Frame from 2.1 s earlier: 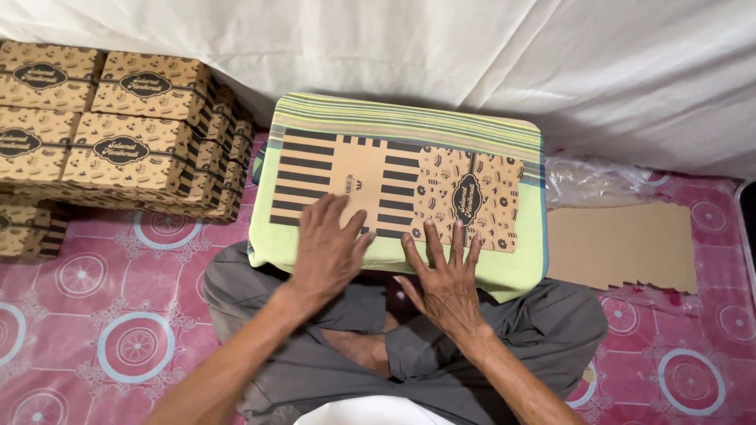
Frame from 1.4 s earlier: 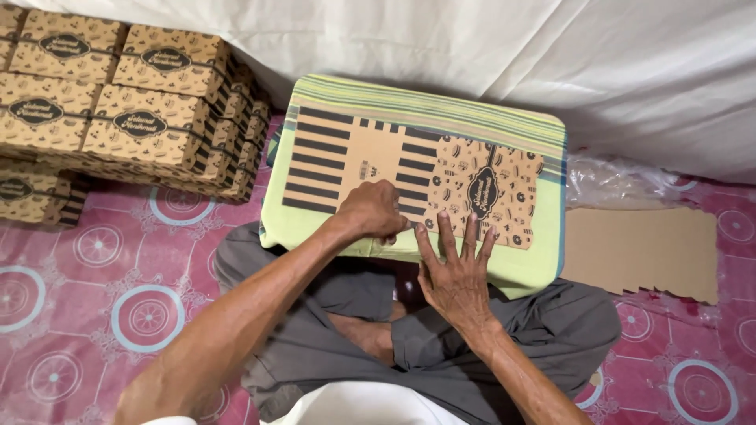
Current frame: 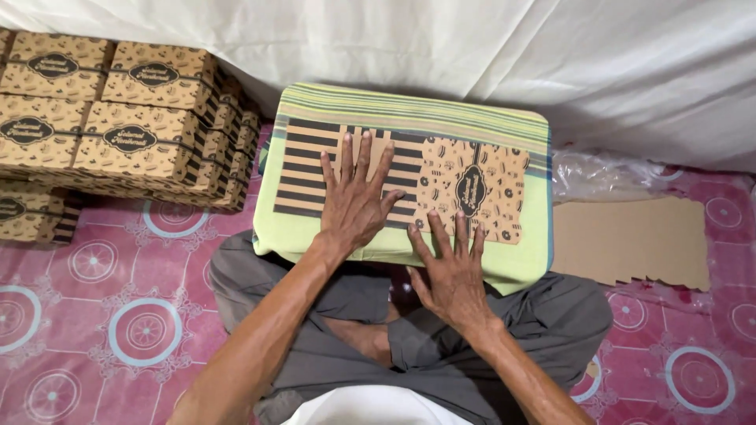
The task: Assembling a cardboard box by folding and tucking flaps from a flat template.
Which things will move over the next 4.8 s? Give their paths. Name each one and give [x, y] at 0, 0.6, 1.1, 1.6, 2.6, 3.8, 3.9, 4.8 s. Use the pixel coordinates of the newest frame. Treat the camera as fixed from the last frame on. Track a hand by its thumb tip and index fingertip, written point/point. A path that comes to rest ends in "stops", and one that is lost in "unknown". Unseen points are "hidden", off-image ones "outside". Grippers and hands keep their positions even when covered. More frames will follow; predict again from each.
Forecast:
printed cardboard box template: [402, 181] [404, 185] [404, 183] [406, 185] [406, 190] [405, 191] [405, 190] [403, 196]
left hand: [401, 192]/[391, 147] [405, 193]/[393, 152] [405, 192]/[393, 150] [405, 194]/[396, 152] [400, 197]/[389, 156] [398, 198]/[390, 163] [398, 195]/[390, 159] [409, 153]/[396, 164]
right hand: [417, 267]/[408, 226] [398, 230]/[411, 235] [432, 234]/[435, 240] [529, 251]/[541, 259] [452, 151]/[465, 158] [486, 156]/[488, 160] [480, 157]/[477, 155] [404, 203]/[422, 156]

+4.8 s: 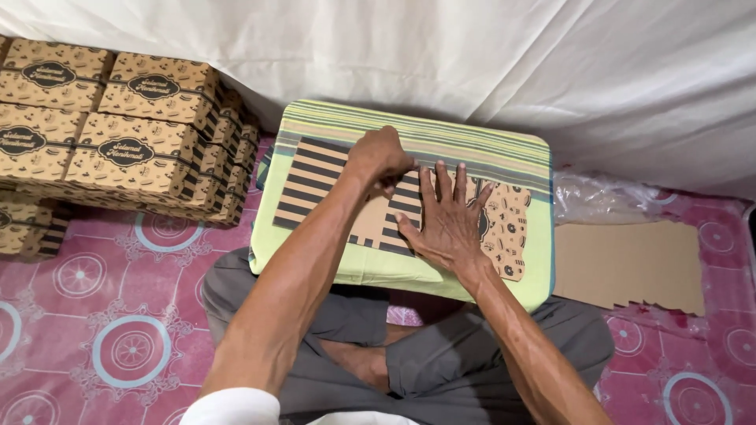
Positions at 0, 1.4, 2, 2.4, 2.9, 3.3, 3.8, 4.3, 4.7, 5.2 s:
left hand: [408, 167]/[395, 177] [405, 189]/[403, 158] [394, 194]/[396, 164] [396, 193]/[396, 163] [398, 194]/[399, 164] [398, 195]/[397, 165] [403, 192]/[397, 162] [425, 214]/[436, 181] [320, 170]/[322, 135] [468, 223]/[465, 190]
right hand: [404, 217]/[422, 171] [420, 193]/[431, 161] [460, 187]/[465, 192] [416, 169]/[433, 182] [493, 199]/[509, 211] [533, 218]/[555, 233] [463, 211]/[479, 185] [458, 221]/[463, 189] [479, 231]/[487, 198] [476, 232]/[486, 197]

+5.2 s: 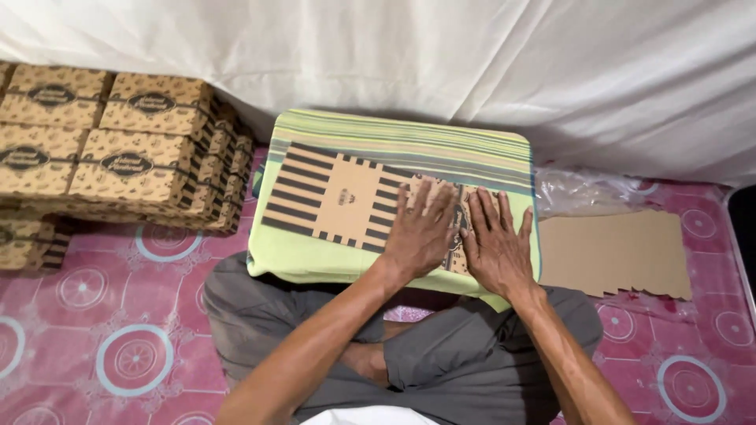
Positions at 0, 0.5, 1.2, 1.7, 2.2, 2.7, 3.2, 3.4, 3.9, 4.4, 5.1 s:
left hand: [452, 222]/[448, 192] [305, 177]/[304, 146] [420, 215]/[423, 187] [320, 180]/[312, 147] [321, 182]/[316, 149] [319, 177]/[311, 145] [320, 177]/[310, 146] [322, 178]/[313, 146] [317, 181]/[306, 148] [422, 218]/[413, 185] [313, 178]/[296, 145]
right hand: [461, 231]/[470, 197] [462, 232]/[471, 197] [464, 230]/[470, 195] [410, 223]/[424, 188] [389, 219]/[404, 183] [483, 228]/[502, 195] [512, 233]/[525, 202] [516, 231]/[515, 196] [444, 231]/[459, 195] [442, 228]/[459, 193] [443, 264]/[455, 211]

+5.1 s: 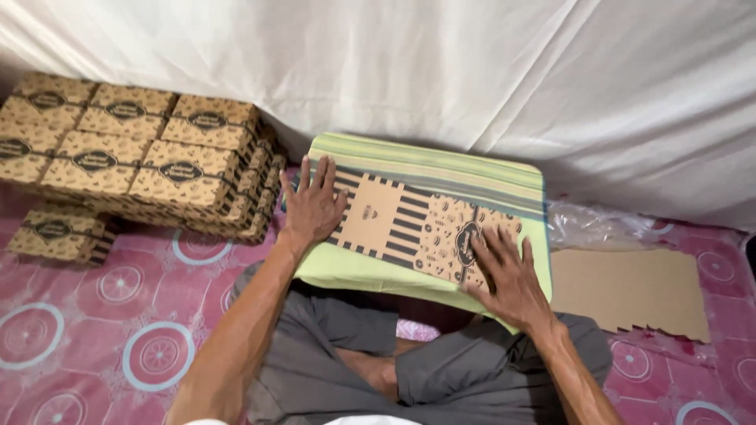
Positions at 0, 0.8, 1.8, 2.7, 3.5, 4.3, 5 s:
printed cardboard box template: [408, 227] [413, 219] [431, 187] [425, 215] stops
left hand: [346, 193]/[333, 163] [373, 249]/[370, 207] [377, 248]/[371, 243] [410, 243]/[378, 210] [349, 270]/[359, 261] [378, 333]/[374, 295] [379, 262]/[380, 259]
right hand: [461, 282]/[476, 233] [490, 291]/[489, 269] [430, 324]/[443, 287] [432, 257]/[462, 235] [479, 255]/[482, 238] [462, 277]/[454, 271] [446, 280]/[440, 269]

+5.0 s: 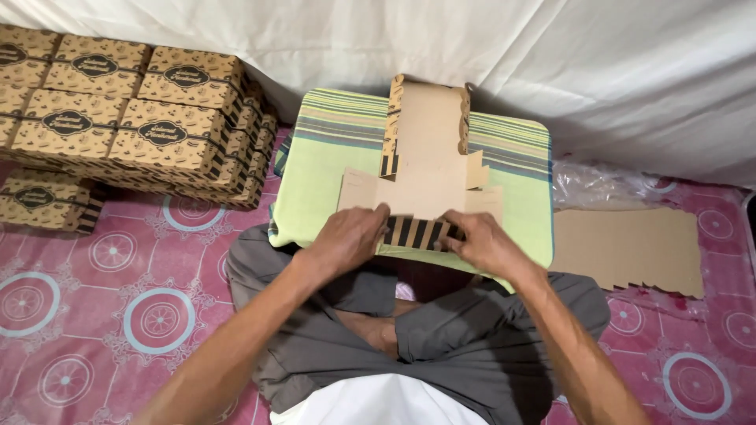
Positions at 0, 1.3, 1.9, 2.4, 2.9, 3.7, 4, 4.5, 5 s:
printed cardboard box template: [426, 179] [424, 180] [428, 166] [439, 172] [451, 184] stops
left hand: [379, 224]/[380, 221] [370, 242]/[372, 210] [351, 210]/[337, 191] [407, 240]/[394, 229] [408, 262]/[396, 248] [424, 258]/[413, 251] [423, 257]/[410, 249] [428, 255]/[415, 252] [425, 259]/[423, 269]
right hand: [449, 241]/[443, 231] [459, 257]/[459, 220] [452, 241]/[458, 240] [496, 228]/[499, 228] [439, 266]/[455, 246] [445, 264]/[442, 253] [447, 261]/[453, 252] [447, 256]/[452, 255] [446, 261]/[439, 257]

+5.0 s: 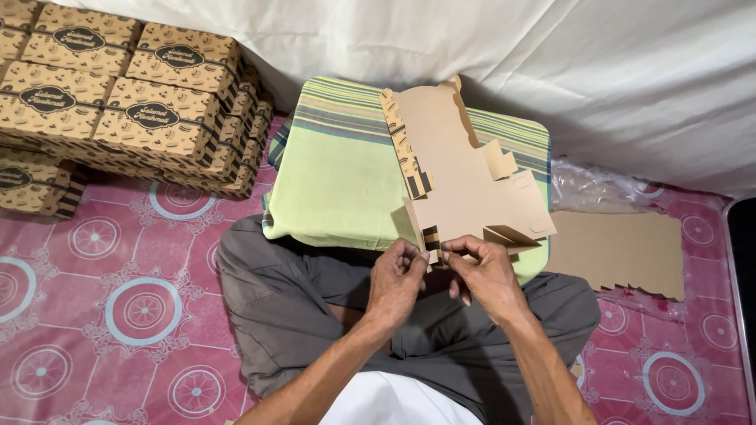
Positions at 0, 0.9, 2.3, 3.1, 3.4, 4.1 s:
printed cardboard box template: [456, 181] [455, 183] [463, 177] [462, 181] [466, 180] [473, 177]
left hand: [425, 255]/[423, 266] [433, 255]/[432, 265] [445, 261]/[432, 272] [436, 259]/[424, 274] [409, 198]/[400, 224] [427, 149]/[426, 160]
right hand: [446, 257]/[439, 254] [447, 256]/[438, 248] [455, 260]/[450, 251] [455, 269]/[453, 251] [457, 264]/[462, 257] [435, 267]/[447, 247]

